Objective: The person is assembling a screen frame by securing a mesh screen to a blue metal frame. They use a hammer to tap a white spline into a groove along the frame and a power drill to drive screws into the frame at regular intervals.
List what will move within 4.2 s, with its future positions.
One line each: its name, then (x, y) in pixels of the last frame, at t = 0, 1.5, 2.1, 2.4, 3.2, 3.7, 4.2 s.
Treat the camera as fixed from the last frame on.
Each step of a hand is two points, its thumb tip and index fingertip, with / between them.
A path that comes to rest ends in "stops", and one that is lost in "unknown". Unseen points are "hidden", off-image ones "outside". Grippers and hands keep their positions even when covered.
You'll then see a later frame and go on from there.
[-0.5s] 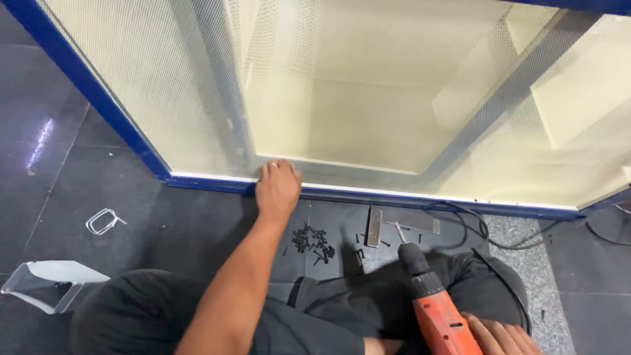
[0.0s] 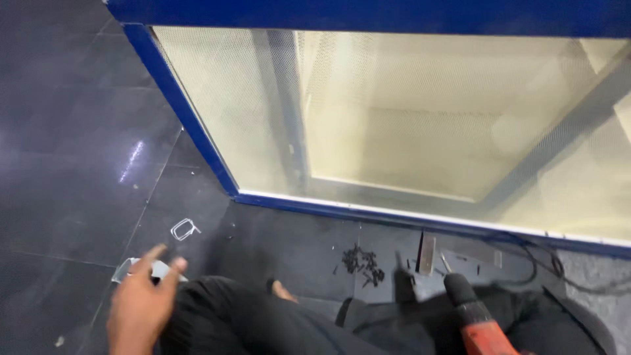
orange power drill: (481, 330) (478, 350) outside outside (445, 324) (452, 344) (423, 233)
small black screw: hidden hidden hidden (366, 250) (350, 236) (361, 253) (357, 213)
left hand: (184, 252)/(165, 236) (343, 218)/(344, 215) (364, 264)/(366, 255) (366, 252)/(370, 244) (348, 232)/(357, 235) (359, 245)/(366, 250) (361, 221)/(369, 211)
right hand: (509, 354)/(514, 330) outside outside/(529, 350) outside/(527, 350) outside/(464, 318) outside/(478, 321) (430, 270)/(437, 239)

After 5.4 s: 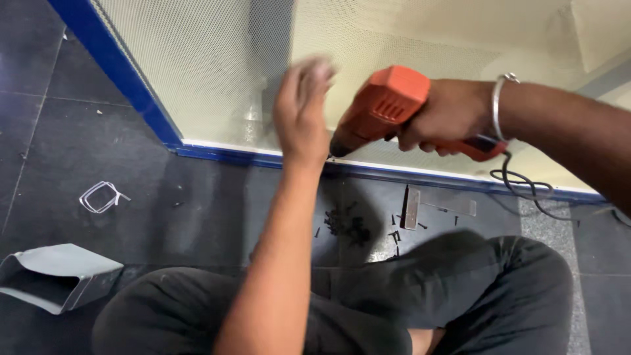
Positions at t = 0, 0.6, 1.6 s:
left hand: (317, 71)/(326, 64) (384, 52)/(378, 72) (363, 69)/(362, 86)

